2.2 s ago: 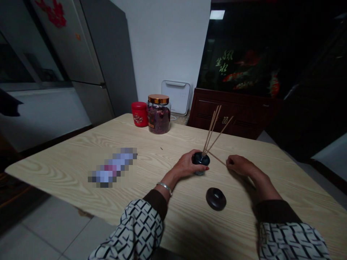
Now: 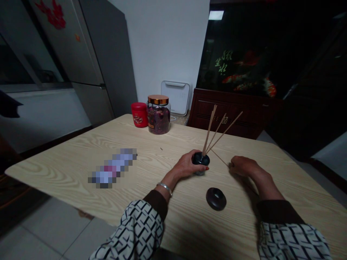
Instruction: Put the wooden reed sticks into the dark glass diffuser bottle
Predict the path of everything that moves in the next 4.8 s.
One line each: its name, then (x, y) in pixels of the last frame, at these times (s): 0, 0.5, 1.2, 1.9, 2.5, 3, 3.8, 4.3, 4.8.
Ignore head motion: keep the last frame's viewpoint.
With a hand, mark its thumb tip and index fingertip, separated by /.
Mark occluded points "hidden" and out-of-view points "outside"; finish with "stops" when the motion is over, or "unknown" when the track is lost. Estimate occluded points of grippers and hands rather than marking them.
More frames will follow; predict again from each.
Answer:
dark glass diffuser bottle: (201, 162) (201, 162) (201, 162) (200, 163) (200, 156) (201, 143) stops
bunch of wooden reed sticks: (211, 131) (211, 131) (211, 131) (211, 131) (210, 127) (208, 117) stops
wooden reed stick: (230, 168) (230, 145) (235, 122) (223, 133) hidden hidden hidden hidden hidden
left hand: (208, 169)/(204, 154) (208, 169)/(203, 154) (208, 169)/(204, 154) (207, 169)/(203, 154) (200, 168)/(193, 145) (197, 159)/(194, 157) (211, 86)/(202, 56) (188, 136)/(186, 109) (188, 137)/(189, 127)
right hand: (233, 170)/(233, 169) (230, 144)/(231, 142) (219, 139)/(221, 137) (206, 159)/(206, 150) (202, 158)/(201, 149) (204, 150)/(207, 150) outside (266, 138)/(256, 110) (227, 137)/(222, 129)

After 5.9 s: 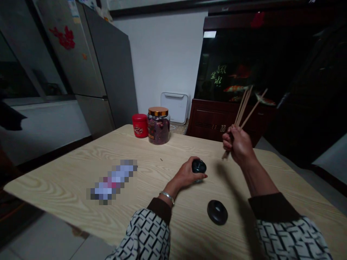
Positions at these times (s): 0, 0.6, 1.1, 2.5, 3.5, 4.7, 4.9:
dark glass diffuser bottle: (199, 169) (198, 170) (197, 170) (198, 171) (197, 171) (202, 179) (202, 179)
round dark lid: (217, 212) (217, 212) (215, 157) (201, 159) (200, 159) (205, 165) (205, 165)
bunch of wooden reed sticks: (239, 123) (230, 176) (237, 182) stops
left hand: (207, 177)/(200, 160) (205, 180)/(200, 163) (205, 180)/(200, 164) (205, 180)/(201, 163) (205, 179)/(200, 163) (192, 127)/(184, 154) (180, 84)/(184, 132)
right hand: (227, 129)/(225, 136) (229, 188)/(229, 182) (212, 164)/(212, 148) (210, 168)/(217, 150) (198, 164)/(198, 154) (277, 127)/(260, 163) (342, 85)/(295, 140)

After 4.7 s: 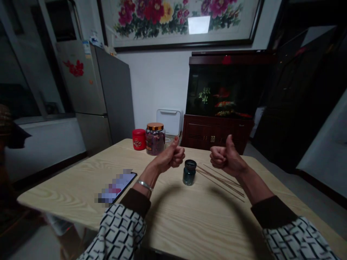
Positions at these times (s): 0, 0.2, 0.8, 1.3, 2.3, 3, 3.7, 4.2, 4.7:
round dark lid: (190, 164) (190, 164) (190, 164) (188, 163) (189, 164) (203, 165) (204, 187) stops
wooden reed stick: hidden hidden hidden hidden hidden hidden (220, 174) (220, 175) (217, 166)
left hand: (179, 137)/(175, 156) (171, 115)/(174, 140) (174, 143)/(175, 162) (195, 178)/(191, 168) stops
right hand: (228, 135)/(222, 159) (245, 115)/(233, 142) (213, 141)/(211, 161) (183, 163)/(191, 162) (189, 169)/(185, 158) (200, 169)/(201, 160) (216, 177)/(216, 177) (219, 177)/(219, 179) (217, 167)/(217, 167)

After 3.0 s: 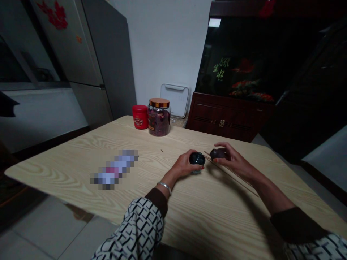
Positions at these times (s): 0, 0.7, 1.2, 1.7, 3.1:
round dark lid: (219, 154) (214, 178) stops
wooden reed stick: hidden (234, 164) (232, 165) (231, 155) (202, 134)
right hand: (215, 160)/(215, 147) (229, 167)/(229, 167) (230, 167)/(230, 169) (231, 156)/(231, 156) (230, 153)/(229, 155)

